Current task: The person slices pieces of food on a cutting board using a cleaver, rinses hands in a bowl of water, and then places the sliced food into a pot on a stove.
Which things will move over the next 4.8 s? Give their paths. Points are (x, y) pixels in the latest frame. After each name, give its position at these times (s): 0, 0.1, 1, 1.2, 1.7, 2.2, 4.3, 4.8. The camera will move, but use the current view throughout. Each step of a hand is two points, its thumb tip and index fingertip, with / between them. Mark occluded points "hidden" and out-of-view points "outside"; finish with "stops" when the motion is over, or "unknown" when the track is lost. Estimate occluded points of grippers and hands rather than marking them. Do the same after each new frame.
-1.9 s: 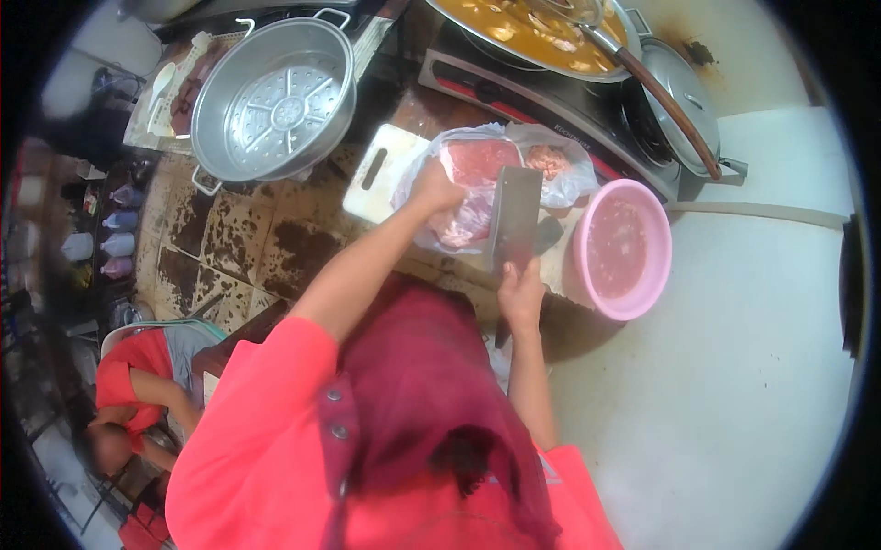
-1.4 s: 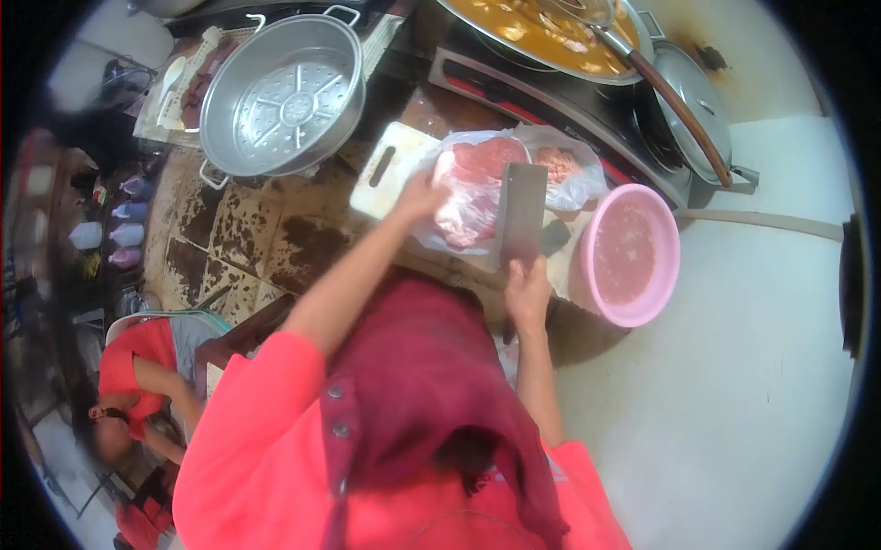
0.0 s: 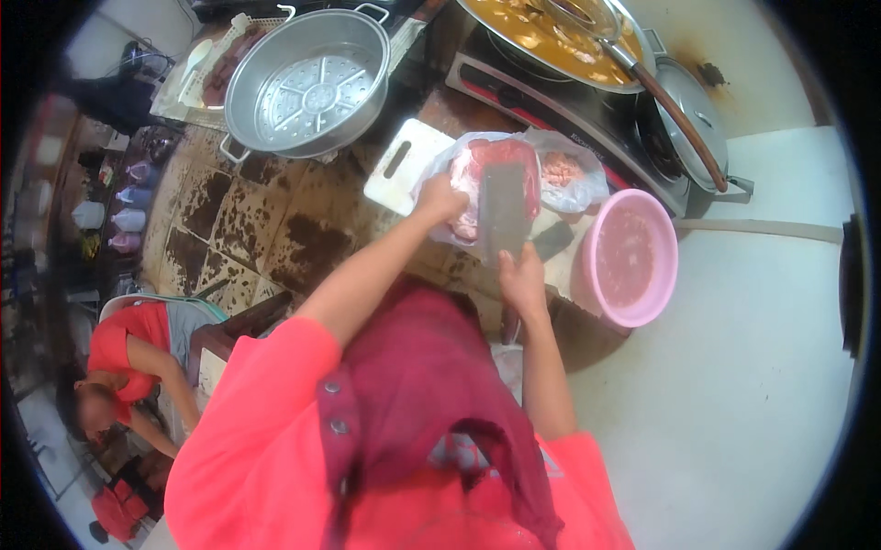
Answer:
steel cleaver: (504, 217) (490, 215) (498, 218) (485, 196) (480, 209) (497, 234) (463, 184) (448, 208)
slab of raw red meat: (493, 173) (514, 183) (489, 179) (510, 186) (503, 187) (476, 184) (490, 186) (481, 188)
left hand: (462, 197)/(450, 193) (460, 195)/(449, 191) (459, 177)/(451, 177) (455, 177)/(445, 180) (455, 176)/(441, 185) (441, 182)/(430, 185) (423, 199)/(424, 204) (424, 199)/(421, 203)
right hand: (504, 252)/(516, 247) (495, 246)/(508, 244) (499, 254)/(508, 250) (487, 236)/(497, 232) (484, 244)/(496, 241) (497, 275)/(509, 271) (465, 215)/(478, 215) (456, 260)/(469, 259)

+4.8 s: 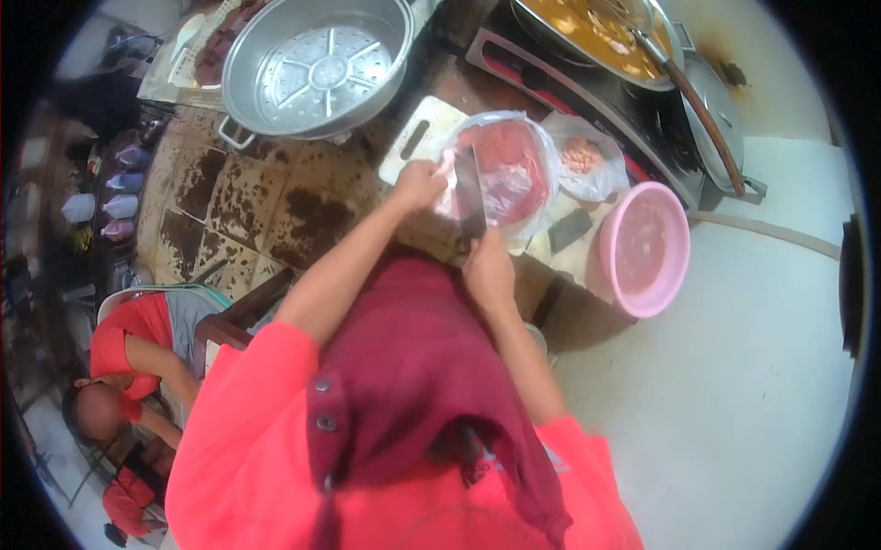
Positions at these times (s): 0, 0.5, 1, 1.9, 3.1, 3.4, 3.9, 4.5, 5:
steel cleaver: (469, 194) (475, 219) (497, 229) (519, 207) (492, 215) (494, 240) (490, 239) (496, 220) (462, 169)
slab of raw red meat: (501, 172) (495, 169) (481, 164) (523, 179) (516, 184) (508, 185) stops
left hand: (442, 182)/(437, 185) (445, 197)/(441, 195) (439, 182)/(440, 180) (479, 185)/(469, 190) (478, 222)/(479, 210) (458, 225)/(458, 224) (458, 228)/(457, 219) stops
right hand: (478, 248)/(491, 247) (487, 260)/(498, 260) (495, 274)/(507, 276) (531, 250)/(542, 247) (518, 255)/(526, 251) (516, 279)/(526, 278) (507, 276)/(519, 274) (503, 262)/(513, 260) (472, 215)/(485, 211)

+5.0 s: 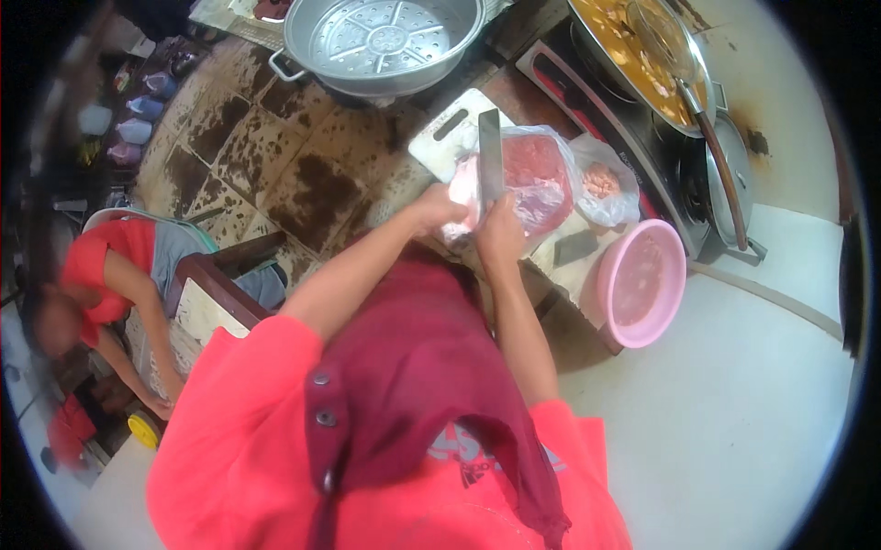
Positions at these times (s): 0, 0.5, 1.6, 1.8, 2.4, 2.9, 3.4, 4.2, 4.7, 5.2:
steel cleaver: (490, 162) (525, 229) (488, 197) (485, 200) (480, 195) (494, 236) (474, 189) (485, 194) (474, 155) (465, 192)
left hand: (467, 215)/(471, 208) (459, 209)/(461, 202) (456, 188)/(454, 184) (455, 189)/(454, 182) (461, 203)/(463, 188) (436, 194)/(439, 180) (452, 194)/(454, 185) (464, 177)/(457, 173) (455, 175)/(452, 174) (447, 178)/(443, 178)
right hand: (490, 208)/(502, 207) (515, 273)/(524, 276) (489, 239)/(501, 241) (488, 245)/(498, 248) (481, 241)/(491, 244) (493, 278)/(501, 281) (471, 231)/(480, 238) (472, 234)/(481, 242) (468, 197)/(478, 204) (461, 234)/(471, 240)

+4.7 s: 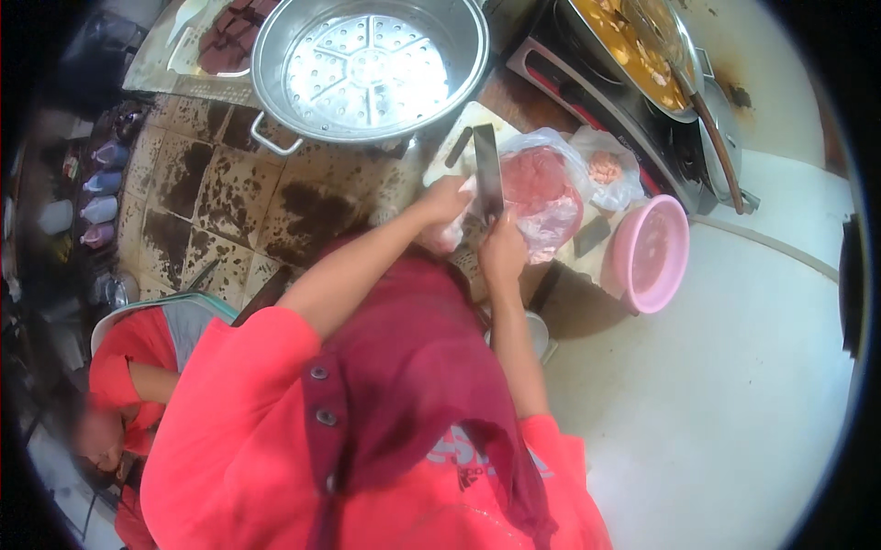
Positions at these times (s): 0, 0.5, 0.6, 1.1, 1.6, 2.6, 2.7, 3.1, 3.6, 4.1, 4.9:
steel cleaver: (489, 175) (488, 215) (488, 206) (485, 204) (506, 192) (615, 286) (618, 287) (621, 276) (618, 284) (603, 233) (600, 216)
slab of raw red meat: (538, 197) (536, 198) (536, 199) (535, 198) (546, 204) (546, 204) (546, 204) (546, 204) (546, 204) (545, 203) (569, 177)
strip of white fatty meat: (452, 220) (445, 223) (446, 224) (433, 222) (429, 216) (668, 39) (652, 34) (632, 50) (624, 44) stops
left hand: (471, 195)/(465, 191) (465, 202)/(458, 199) (466, 205)/(459, 201) (453, 202)/(448, 202) (442, 183)/(450, 186) outside outside (601, 3)/outside outside (505, 221)/(473, 207) (569, 192)/(562, 182)
right hand: (493, 220)/(503, 224) (495, 259)/(504, 261) (493, 249)/(501, 251) (490, 248)/(498, 246) (502, 240)/(512, 242) (602, 318)/(603, 317) (610, 318)/(608, 314) (613, 310)/(614, 306) (611, 315)/(613, 312) (606, 270)/(608, 267) (595, 255)/(597, 249)

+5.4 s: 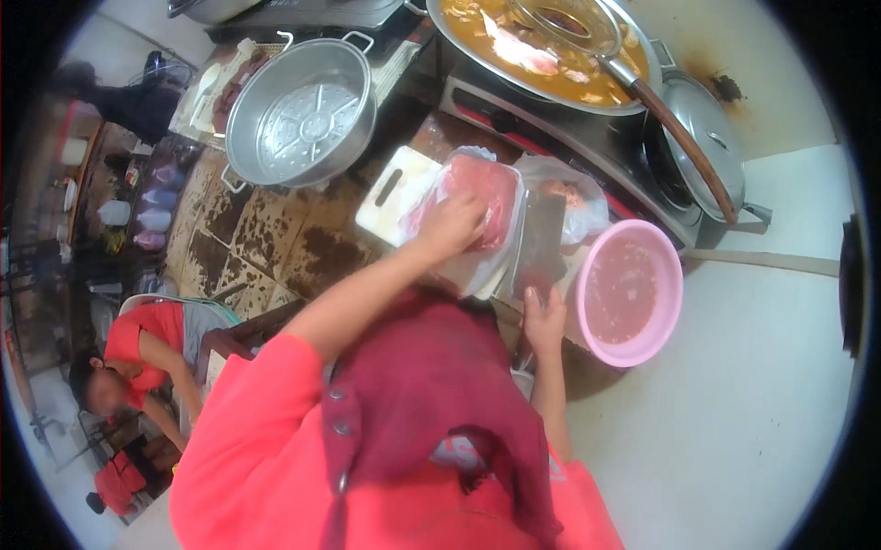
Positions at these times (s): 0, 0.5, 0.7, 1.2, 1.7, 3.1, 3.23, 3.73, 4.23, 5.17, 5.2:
steel cleaver: (540, 247) (519, 236) (513, 243) (521, 238) (514, 209) (524, 232) (522, 235) (524, 242) (502, 252) (520, 239) (518, 239)
right hand: (529, 289)/(533, 283) (516, 283)/(518, 281) (514, 290)/(516, 289) (519, 288)/(523, 284) (510, 255)/(521, 250) (528, 279)/(532, 264) (524, 282)/(528, 267) (528, 288)/(532, 277) (507, 297)/(514, 289) (520, 284)/(526, 276) (518, 285)/(524, 277)

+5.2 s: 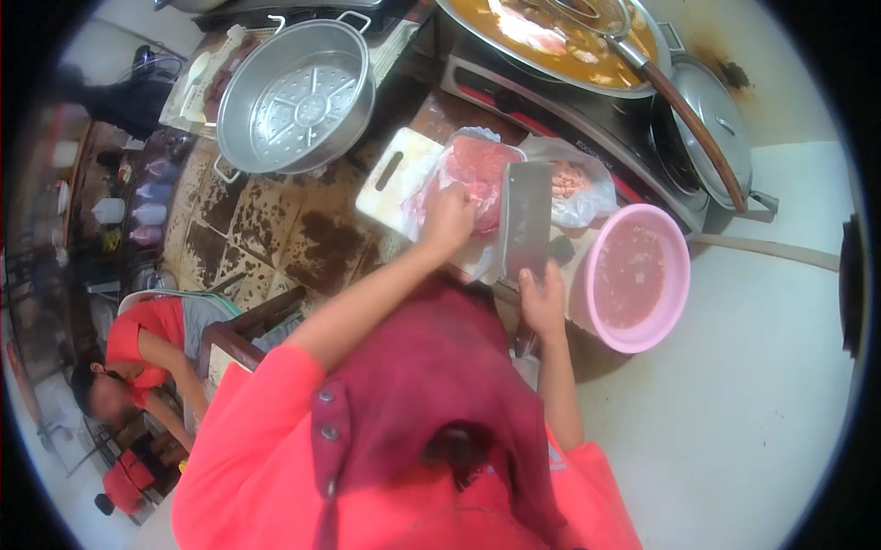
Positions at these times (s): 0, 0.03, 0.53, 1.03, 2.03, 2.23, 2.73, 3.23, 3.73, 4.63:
steel cleaver: (526, 223) (524, 222) (499, 214) (488, 235) (483, 178) (492, 223) (499, 221) (469, 209) (507, 218) (472, 201)
left hand: (479, 202)/(465, 197) (478, 202)/(465, 198) (466, 201)/(464, 209) (447, 199)/(447, 204) (459, 190)/(456, 195) (436, 190)/(435, 193) (438, 180)/(443, 178) (422, 172)/(427, 172) (453, 191)/(440, 183) (447, 190)/(446, 197)
right hand: (527, 269)/(532, 261) (525, 270)/(530, 262) (507, 255)/(514, 246) (501, 277)/(510, 269) (489, 226)/(502, 216) (499, 268)/(508, 261) (506, 265)/(512, 255) (482, 247)/(494, 240) (509, 263)/(517, 256) (475, 248)/(489, 244)

